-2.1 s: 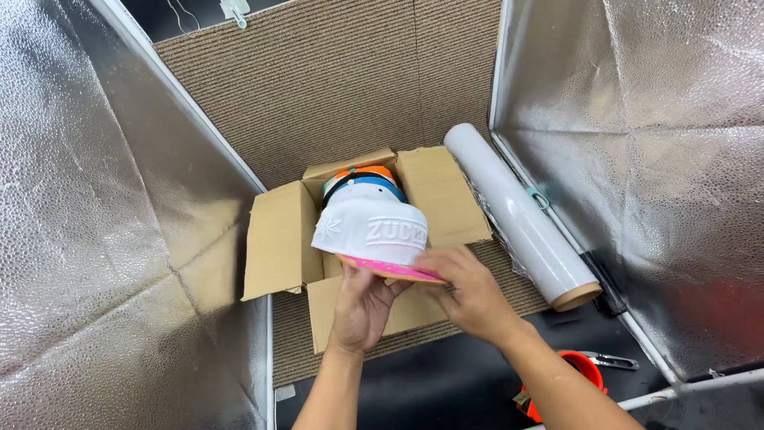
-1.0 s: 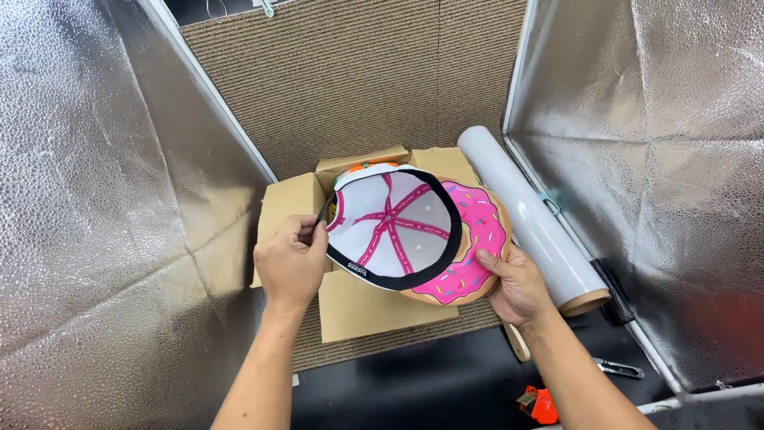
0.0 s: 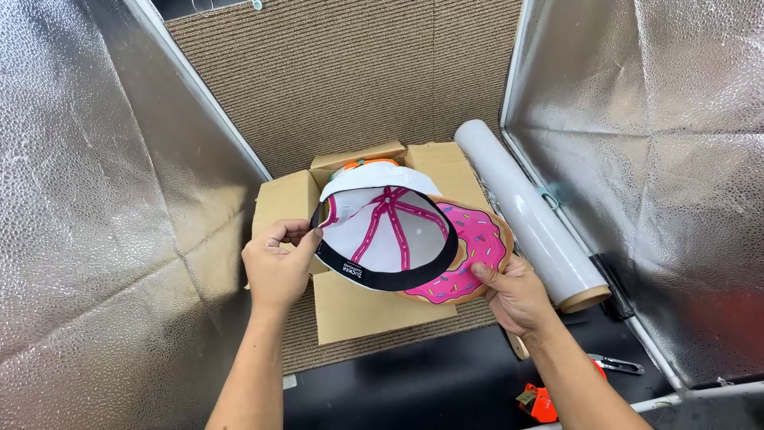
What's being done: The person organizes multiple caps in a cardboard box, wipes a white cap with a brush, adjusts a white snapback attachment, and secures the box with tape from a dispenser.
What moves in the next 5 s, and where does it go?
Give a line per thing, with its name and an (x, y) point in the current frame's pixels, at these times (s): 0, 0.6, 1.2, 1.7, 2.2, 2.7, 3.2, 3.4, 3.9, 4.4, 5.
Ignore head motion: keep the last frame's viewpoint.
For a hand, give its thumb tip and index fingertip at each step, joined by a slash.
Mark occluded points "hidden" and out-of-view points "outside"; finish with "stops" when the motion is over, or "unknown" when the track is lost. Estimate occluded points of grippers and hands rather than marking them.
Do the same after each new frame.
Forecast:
white cap with pink donut brim: (406, 236) (418, 242) (400, 248) (390, 282) (395, 293) (398, 301) (412, 315) (405, 315) (395, 327) (406, 325) (422, 330)
left hand: (316, 233)/(312, 226) (341, 254)/(339, 240) (384, 300)/(387, 275) (377, 265)/(369, 257) (380, 277)/(388, 280) (390, 278)/(398, 230) (392, 272)/(388, 230) (386, 265)/(376, 219) (375, 272)/(387, 228) (388, 271)/(381, 230) (380, 270)/(392, 237)
right hand: (471, 258)/(468, 240) (477, 246)/(476, 227) (446, 201)/(457, 179) (398, 274)/(396, 261) (411, 237)/(410, 251) (401, 228)/(399, 243) (395, 217)/(384, 218) (386, 275)/(385, 228) (402, 247)/(398, 252) (396, 257)/(391, 244) (406, 247)/(403, 250)

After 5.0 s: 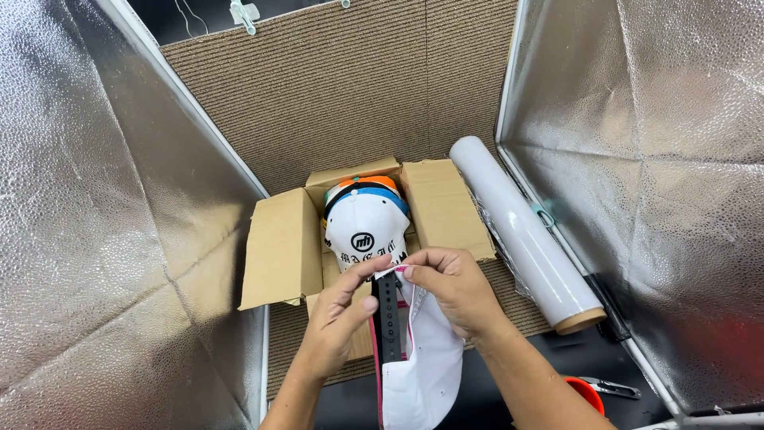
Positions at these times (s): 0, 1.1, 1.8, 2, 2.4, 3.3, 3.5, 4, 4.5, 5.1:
white cap with pink donut brim: (418, 356) (408, 363) (422, 371) (428, 377) (423, 385) (424, 391) (422, 389) (424, 393) (416, 397) (413, 392)
small metal thread snips: (611, 388) (593, 375) (583, 316) (493, 297) (415, 309) (410, 308) (418, 299) (407, 314) (412, 313) (431, 301)
left hand: (374, 297)/(387, 261) (364, 291)/(359, 281) (382, 300)/(378, 291) (388, 302)/(384, 292) (394, 309)/(392, 299) (397, 311)/(396, 301) (395, 310)/(395, 301) (401, 316)/(401, 304) (399, 320)/(400, 308) (405, 316)/(404, 306)
right hand: (402, 270)/(399, 272) (618, 366)/(593, 352) (581, 319)/(581, 312) (505, 297)/(493, 290) (425, 307)/(418, 310) (420, 307)/(415, 309) (426, 303)/(421, 296) (418, 319)/(427, 301) (419, 320)/(426, 303) (429, 318)/(435, 298)

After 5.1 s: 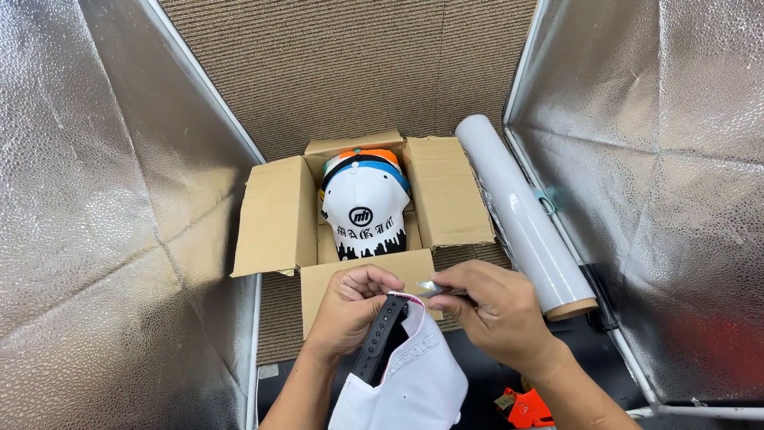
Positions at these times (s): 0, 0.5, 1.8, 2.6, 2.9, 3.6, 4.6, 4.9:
white cap with pink donut brim: (403, 373) (412, 371) (423, 353) (436, 379) (437, 379) (416, 359) (421, 280) (391, 285)
small metal thread snips: (437, 288) (428, 291) (460, 307) (449, 305) (461, 301) (534, 334) (549, 335) (549, 335)
left hand: (400, 297)/(400, 286) (403, 299)/(404, 286) (394, 302)/(403, 281) (405, 310)/(413, 301) (412, 319)/(420, 320) (401, 319)/(405, 313) (392, 335)/(399, 322) (399, 334)/(398, 289)
right hand: (428, 302)/(435, 282) (428, 298)/(437, 285) (438, 308)/(427, 288) (468, 310)/(434, 300) (446, 319)/(446, 322) (554, 339)/(534, 318) (457, 322)/(451, 305) (445, 321)/(442, 284)

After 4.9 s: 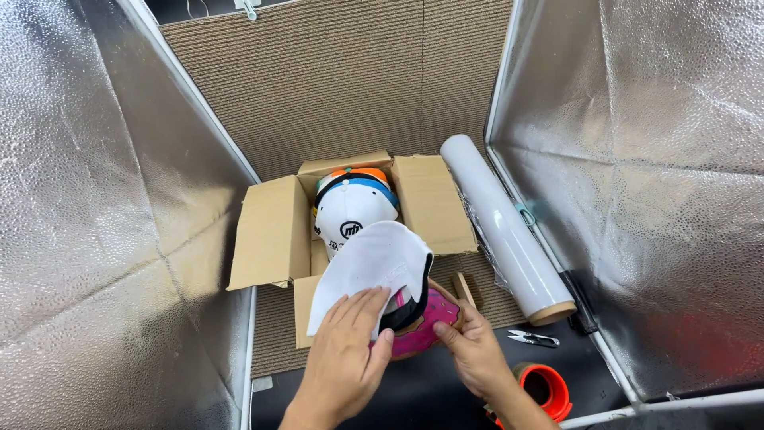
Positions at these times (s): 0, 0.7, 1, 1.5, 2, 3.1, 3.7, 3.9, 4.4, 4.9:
white cap with pink donut brim: (382, 289) (372, 299) (394, 271) (365, 220) (364, 204) (423, 143) (355, 138) (353, 154) (344, 173) (338, 175)
stack of nested caps: (355, 205) (355, 205) (355, 205) (355, 205) (355, 205) (373, 150) (349, 166) (341, 162) (342, 177) (341, 177)
left hand: (390, 334)/(388, 292) (292, 291)/(335, 254) (358, 315)/(339, 294) (353, 344)/(342, 314) (326, 304)/(318, 287) (363, 208)/(350, 181) (345, 261)/(320, 217) (341, 251)/(315, 216) (346, 257)/(321, 213) (343, 266)/(323, 220)
right hand: (435, 323)/(431, 289) (427, 324)/(406, 297) (428, 303)/(422, 277) (392, 247)/(389, 235) (393, 240)/(399, 220) (465, 192)/(492, 163) (385, 194)/(382, 186) (383, 204)/(378, 189) (374, 197)/(372, 182) (378, 211)/(379, 214)

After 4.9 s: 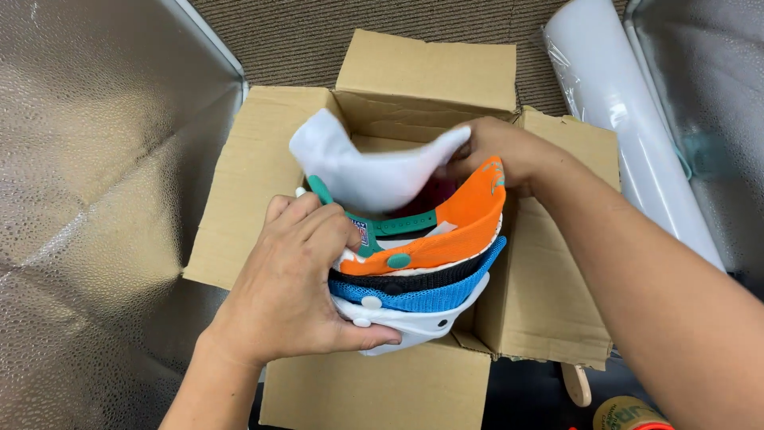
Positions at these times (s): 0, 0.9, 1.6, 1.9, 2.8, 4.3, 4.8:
white cap with pink donut brim: (382, 167) (387, 106) stops
stack of nested caps: (412, 263) (409, 208) (402, 201) (401, 206) (398, 218) (391, 221) (391, 221)
left hand: (399, 345)/(355, 254) (432, 217)/(414, 129) (427, 239)/(399, 164) (411, 248)/(398, 174) (427, 247)/(405, 160) (333, 230)/(289, 174) (324, 90)/(270, 72)
right hand: (440, 175)/(441, 176) (478, 159)/(491, 129) (445, 115)/(446, 103) (430, 169)/(439, 134) (413, 172)/(427, 132) (551, 277)/(553, 289) (631, 367)/(586, 323)

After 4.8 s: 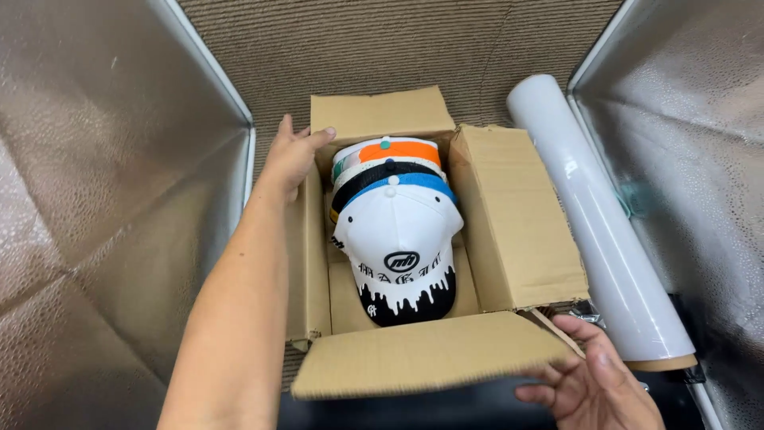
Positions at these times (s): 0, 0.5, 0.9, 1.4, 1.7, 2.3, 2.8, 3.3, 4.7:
cardboard box: (403, 245) (407, 239) (412, 235) (387, 239) (389, 235) (375, 235) (400, 233) (402, 227) (401, 225)
left hand: (333, 133)/(282, 118) (373, 223)/(356, 174) (405, 254)/(367, 183) (401, 256)/(361, 187) (400, 256)/(364, 191) (257, 307)/(215, 305) (359, 307)/(354, 260) (431, 317)/(407, 257) (423, 190)/(395, 149)
right hand: (595, 349)/(557, 319) (463, 342)/(468, 292) (562, 281)/(550, 276) (428, 326)/(424, 288) (393, 286)/(424, 212) (394, 284)/(411, 219) (396, 283)/(409, 218) (411, 276)/(410, 218) (392, 283)/(430, 236)

